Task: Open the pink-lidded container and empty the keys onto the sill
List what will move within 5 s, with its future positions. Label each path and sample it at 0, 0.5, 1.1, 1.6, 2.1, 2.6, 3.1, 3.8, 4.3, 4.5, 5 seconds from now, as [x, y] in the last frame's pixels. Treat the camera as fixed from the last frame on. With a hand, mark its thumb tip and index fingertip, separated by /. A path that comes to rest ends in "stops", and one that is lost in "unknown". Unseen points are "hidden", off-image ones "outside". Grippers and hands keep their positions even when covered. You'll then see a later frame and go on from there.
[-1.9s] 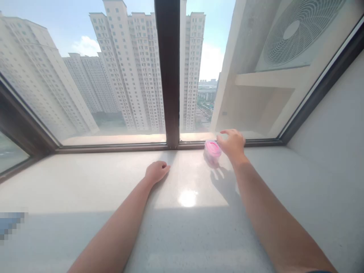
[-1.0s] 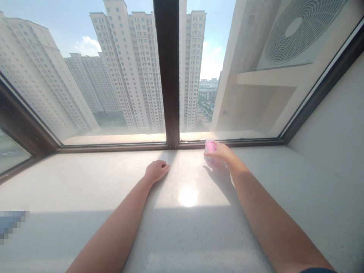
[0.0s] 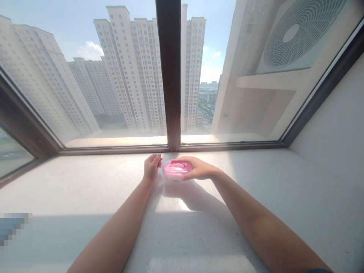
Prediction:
left hand: [160, 156]/[162, 162] [173, 164]/[173, 162] [168, 163]/[170, 162] [163, 160]/[166, 158] [163, 160]/[165, 157] [167, 162]/[171, 159] [167, 163]/[172, 161] [165, 162]/[170, 161] [164, 162]/[168, 160] [164, 162]/[169, 160] [166, 164]/[170, 163]
right hand: [183, 180]/[172, 161] [182, 180]/[174, 154] [176, 177]/[168, 165] [175, 170]/[174, 166] [173, 166]/[173, 175] [173, 169]/[173, 176] [173, 169]/[174, 178] [172, 169]/[173, 180] [173, 176]/[176, 181] [173, 175]/[174, 171] [171, 178]/[169, 171]

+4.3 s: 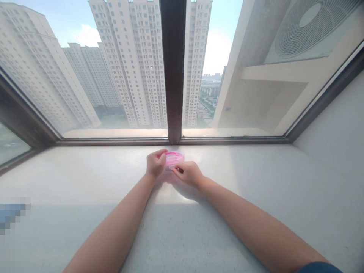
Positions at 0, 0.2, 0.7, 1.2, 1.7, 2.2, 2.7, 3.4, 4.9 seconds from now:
left hand: [164, 155]/[169, 152] [164, 155]/[169, 153] [166, 157]/[171, 156] [169, 159]/[172, 156] [169, 158]/[171, 155] [167, 156]/[167, 155] [169, 155]/[168, 154] [173, 158]/[168, 149] [171, 156]/[170, 153]
right hand: [173, 169]/[177, 174] [174, 169]/[175, 164] [172, 171]/[170, 164] [173, 170]/[171, 167] [179, 170]/[172, 157] [177, 167]/[172, 156] [178, 165]/[173, 156] [183, 156]/[180, 151] [181, 159]/[181, 152]

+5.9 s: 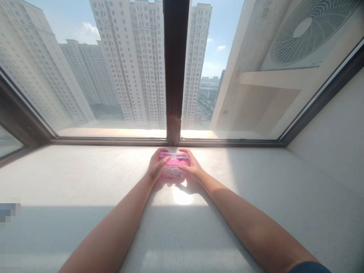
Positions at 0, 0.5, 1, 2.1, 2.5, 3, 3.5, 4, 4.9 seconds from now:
left hand: [169, 158]/[168, 153] [169, 155]/[168, 153] [163, 150]/[167, 151] [161, 150]/[165, 155] stops
right hand: [179, 167]/[180, 151] [181, 157]/[181, 150] [180, 159]/[188, 162] [184, 159]/[188, 165] [186, 160]/[186, 163] [185, 154]/[186, 156] [183, 151]/[184, 151] [183, 157]/[179, 158] [184, 159]/[179, 159]

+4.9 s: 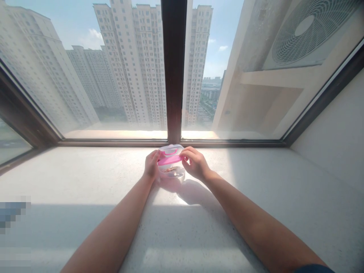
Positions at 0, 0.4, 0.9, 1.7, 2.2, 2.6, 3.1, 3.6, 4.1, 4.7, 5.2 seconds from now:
clear plastic container with pink-handled lid: [171, 167] [172, 166] [172, 169] [172, 169] [174, 165] [173, 166] [172, 165] [172, 165] [172, 165] [174, 158] [155, 150]
pink oval inner tray: [170, 159] [180, 143] [167, 148] [139, 160] [140, 170] [140, 174] stops
bunch of small keys: [171, 171] [172, 170] [172, 170] [172, 170] [173, 169] [172, 170] [172, 170] [172, 169] [172, 170] [173, 170] [149, 160]
left hand: [160, 151]/[165, 156] [155, 149]/[160, 148] [167, 143]/[169, 131] [149, 163]/[139, 163] [153, 167]/[145, 168] [150, 178]/[148, 170] [145, 185]/[148, 174] [142, 183]/[150, 169] [146, 184]/[154, 167] [171, 160]/[172, 152] [154, 147]/[154, 143]
right hand: [184, 159]/[180, 159] [191, 146]/[192, 148] [177, 156]/[177, 158] [192, 153]/[195, 141] [182, 160]/[185, 147] [183, 160]/[184, 150] [184, 160]/[184, 151] [184, 160]/[183, 158] [184, 160]/[183, 162] [184, 157]/[183, 161] [182, 159]/[179, 161]

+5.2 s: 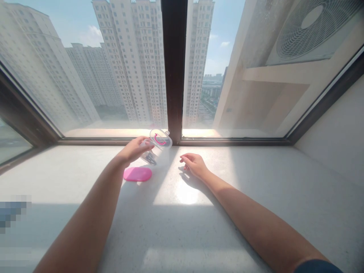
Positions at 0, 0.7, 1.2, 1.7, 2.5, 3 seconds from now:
clear plastic container with pink-handled lid: [155, 149] [144, 151] [143, 150] [142, 149] [140, 148] [138, 135]
left hand: [154, 145]/[154, 142] [143, 153]/[142, 143] [137, 151]/[143, 143] unknown

